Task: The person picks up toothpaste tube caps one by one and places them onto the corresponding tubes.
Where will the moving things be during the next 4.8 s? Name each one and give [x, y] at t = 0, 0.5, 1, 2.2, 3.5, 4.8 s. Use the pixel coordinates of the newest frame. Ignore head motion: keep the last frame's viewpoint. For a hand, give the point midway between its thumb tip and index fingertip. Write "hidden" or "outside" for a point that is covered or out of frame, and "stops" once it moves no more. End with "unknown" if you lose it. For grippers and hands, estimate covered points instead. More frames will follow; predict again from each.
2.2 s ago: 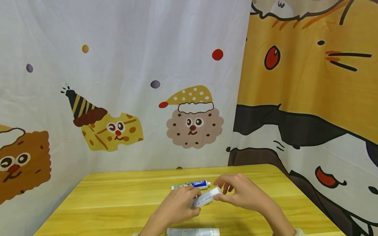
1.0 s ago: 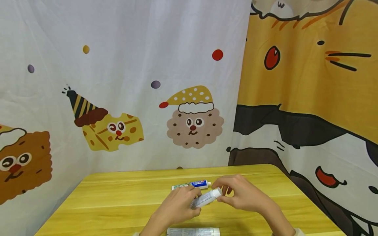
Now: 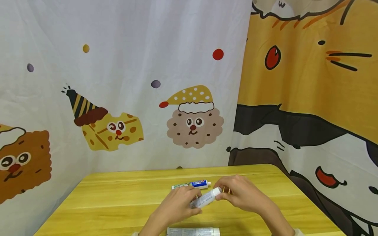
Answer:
silver-white toothpaste tube: [201, 201] [199, 203] [195, 211] [192, 215] stops
wide white toothpaste cap: [217, 191] [215, 199] [212, 207] [214, 212] stops
green and white toothpaste tube: hidden hidden [196, 201] [196, 201] [195, 199] [198, 187]
wide white toothpaste cap: hidden [236, 200] [236, 200] [236, 200] [235, 195] [219, 172]
left hand: [203, 208] [198, 210] [194, 217] [196, 202] [193, 204] [197, 192]
right hand: [215, 196] [218, 188] [219, 189] [225, 185] [235, 198] [218, 173]

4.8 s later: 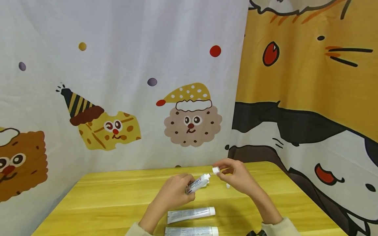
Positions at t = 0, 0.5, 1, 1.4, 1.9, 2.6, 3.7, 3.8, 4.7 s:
wide white toothpaste cap: [216, 170] [211, 173] [211, 177] [210, 177] [210, 178] [211, 180] stops
right hand: [216, 171] [212, 174] [212, 177] [211, 177] [212, 176] [211, 183] [209, 183] [208, 183] [215, 183]

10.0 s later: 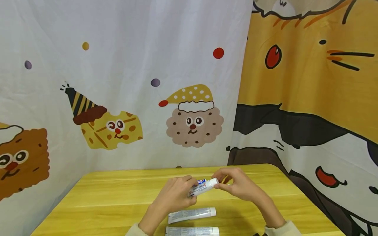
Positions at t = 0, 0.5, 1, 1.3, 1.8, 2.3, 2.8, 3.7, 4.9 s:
green and white toothpaste tube: [198, 189] [197, 189] [197, 189] [197, 189] [197, 189] [198, 189] [197, 187] [195, 193] [193, 197]
wide white toothpaste cap: [214, 182] [214, 182] [213, 183] [213, 182] [214, 181] [214, 181] [214, 179] [210, 189] [211, 195]
left hand: [197, 193] [197, 193] [197, 193] [197, 193] [197, 193] [198, 193] [198, 192] [192, 197] [191, 184]
right hand: [214, 185] [214, 183] [215, 184] [214, 181] [214, 184] [214, 183] [213, 181] [220, 178] [219, 179]

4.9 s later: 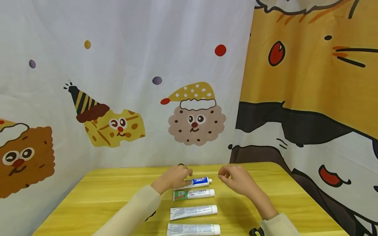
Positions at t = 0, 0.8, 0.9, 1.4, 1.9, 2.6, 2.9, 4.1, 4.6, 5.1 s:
blue toothpaste tube: [194, 183] [197, 182] [197, 182] [195, 176] [199, 172] [200, 179] [199, 178] [197, 179] [198, 179] [195, 181]
small white toothpaste cap: hidden hidden hidden [227, 173] [229, 167] [223, 173] [221, 174] [221, 177] stops
left hand: [193, 182] [197, 187] [196, 186] [195, 180] [200, 177] [202, 186] stops
right hand: [220, 177] [230, 189] [230, 189] [226, 175] [228, 168] [224, 174] [223, 175] [222, 179] stops

